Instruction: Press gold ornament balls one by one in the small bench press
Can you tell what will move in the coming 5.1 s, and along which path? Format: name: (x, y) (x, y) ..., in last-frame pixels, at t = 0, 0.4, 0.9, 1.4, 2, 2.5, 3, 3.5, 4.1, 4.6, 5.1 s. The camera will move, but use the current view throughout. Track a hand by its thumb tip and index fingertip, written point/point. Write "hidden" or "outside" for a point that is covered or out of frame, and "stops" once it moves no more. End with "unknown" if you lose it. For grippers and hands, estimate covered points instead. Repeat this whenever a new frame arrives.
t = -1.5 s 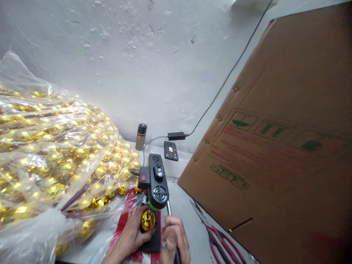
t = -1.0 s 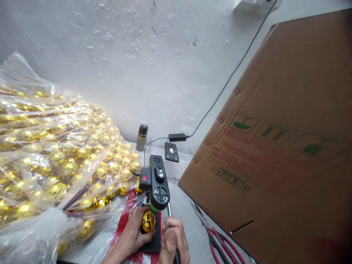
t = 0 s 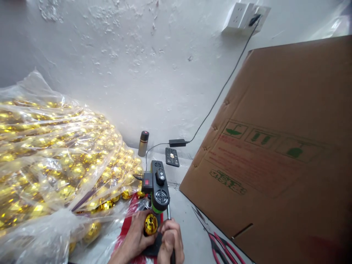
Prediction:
press lever with black grip: (171, 239) (170, 241) (179, 237) (180, 237) (182, 235) (181, 237) (175, 238) (176, 238) (175, 238) (170, 239) (180, 238)
gold ornament ball: (151, 224) (151, 225) (152, 262) hidden hidden hidden hidden hidden hidden hidden hidden
gold ornament ball: (127, 194) (127, 194) (127, 195) (128, 197) (146, 224) (151, 225) (151, 224) (151, 224) (151, 224) (150, 225) (160, 262)
gold ornament ball: hidden hidden hidden hidden (127, 196) (127, 196) (127, 196) (127, 196) (127, 196) (127, 196) (129, 208)
left hand: (153, 234)/(153, 216) (155, 234)/(153, 215) (129, 201)/(132, 194) (134, 198)/(129, 189) (148, 228)/(145, 212) (153, 233)/(151, 215) (154, 234)/(152, 219) (154, 234)/(152, 219) (154, 235)/(153, 218) (155, 234)/(153, 216) (131, 205)/(134, 199)
right hand: (173, 234)/(162, 244) (168, 233)/(160, 240) (172, 218)/(165, 228) (173, 219)/(165, 231) (176, 215)/(168, 231) (175, 220)/(167, 232) (175, 229)/(166, 244) (174, 229)/(164, 245) (174, 229)/(164, 244) (170, 232)/(161, 243) (172, 220)/(164, 228)

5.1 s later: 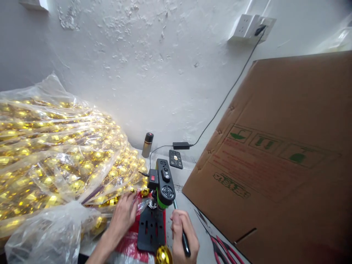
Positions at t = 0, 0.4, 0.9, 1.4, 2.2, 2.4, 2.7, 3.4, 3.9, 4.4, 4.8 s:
gold ornament ball: (163, 256) outside hidden hidden hidden hidden hidden hidden hidden hidden hidden
gold ornament ball: (134, 204) (136, 215) (139, 230) (141, 229) (141, 221) (144, 217) (141, 216) (153, 220) (154, 223) stops
left hand: (134, 203)/(137, 197) (140, 196)/(139, 191) (139, 223)/(142, 222) (142, 220)/(141, 217) (136, 206)/(146, 217) (142, 213)/(145, 216) (142, 208)/(142, 207) (155, 230)/(152, 211) (155, 236)/(154, 214) stops
right hand: (176, 216)/(168, 224) (176, 219)/(169, 226) (176, 218)/(169, 229) (176, 219)/(169, 229) (178, 209)/(172, 222) (178, 210)/(171, 223) (179, 209)/(172, 221) (178, 210)/(171, 221) (176, 221)/(168, 231) (177, 225)/(167, 239) (177, 225)/(168, 241)

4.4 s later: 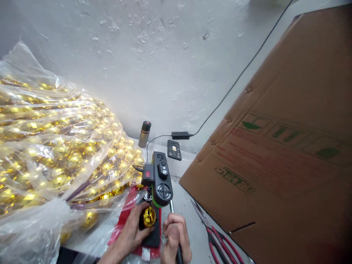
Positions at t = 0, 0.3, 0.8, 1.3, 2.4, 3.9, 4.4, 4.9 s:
press lever with black grip: (177, 235) (176, 236) (176, 234) (181, 229) (184, 231) (184, 235) (184, 235) (177, 238)
gold ornament ball: hidden hidden hidden hidden (130, 202) (150, 214) stops
left hand: (150, 228)/(150, 206) (150, 228)/(150, 206) (150, 229)/(150, 206) (149, 228)/(150, 205) (129, 197)/(130, 191) (152, 223)/(149, 205) (150, 222)/(147, 207) (151, 224)/(148, 208)
right hand: (174, 224)/(163, 239) (174, 225)/(163, 241) (172, 226)/(162, 241) (180, 210)/(169, 227) (178, 209)/(169, 224) (178, 211)/(169, 226) (177, 213)/(168, 226) (174, 224)/(162, 236)

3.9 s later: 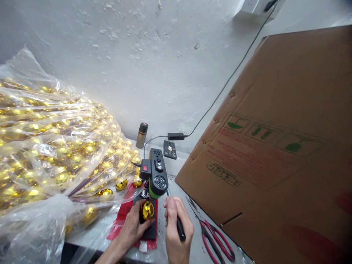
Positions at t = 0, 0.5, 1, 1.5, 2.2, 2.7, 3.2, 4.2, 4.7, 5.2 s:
press lever with black grip: (177, 219) (177, 220) (171, 225) (171, 223) (170, 221) (170, 219) (171, 220) (172, 222) (177, 215) (176, 218)
gold ornament ball: (122, 185) (122, 185) (122, 185) (122, 185) (122, 185) (122, 185) (122, 185) (126, 180) (137, 204) (143, 213)
left hand: (149, 218)/(147, 201) (148, 218)/(145, 203) (148, 219)/(146, 204) (148, 220)/(145, 204) (148, 221)/(146, 205) (148, 222)/(147, 204) (148, 222)/(146, 203) (133, 182)/(128, 178) (138, 204)/(133, 194) (142, 221)/(141, 203)
right hand: (172, 199)/(164, 213) (171, 202)/(163, 213) (168, 213)/(158, 225) (170, 214)/(159, 227) (169, 214)/(159, 228) (167, 217)/(159, 228) unknown

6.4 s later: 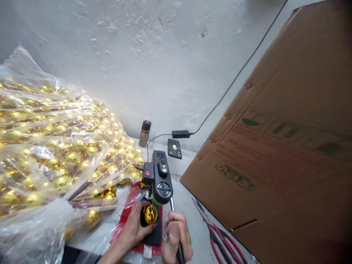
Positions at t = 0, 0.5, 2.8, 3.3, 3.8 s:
gold ornament ball: hidden hidden (126, 182) (143, 217) (148, 217)
left hand: (152, 224)/(150, 206) (152, 225)/(150, 206) (133, 173)/(131, 168) (146, 224)/(147, 207) (149, 229)/(152, 208)
right hand: (175, 223)/(165, 235) (174, 222)/(164, 239) (175, 213)/(165, 227) (176, 211)/(168, 222) (175, 213)/(168, 223)

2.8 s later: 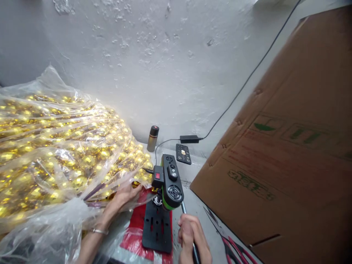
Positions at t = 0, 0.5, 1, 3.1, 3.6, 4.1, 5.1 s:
press lever with black grip: (191, 237) (194, 239) (194, 241) hidden hidden (181, 234) (190, 241)
gold ornament ball: (135, 186) (152, 222) (157, 224) (159, 221) (160, 221) (160, 220) hidden
left hand: (142, 177)/(140, 172) (155, 231)/(156, 213) (158, 236)/(161, 214) (162, 230)/(162, 214) (162, 228)/(160, 215) (164, 229)/(161, 214) (146, 188)/(143, 188)

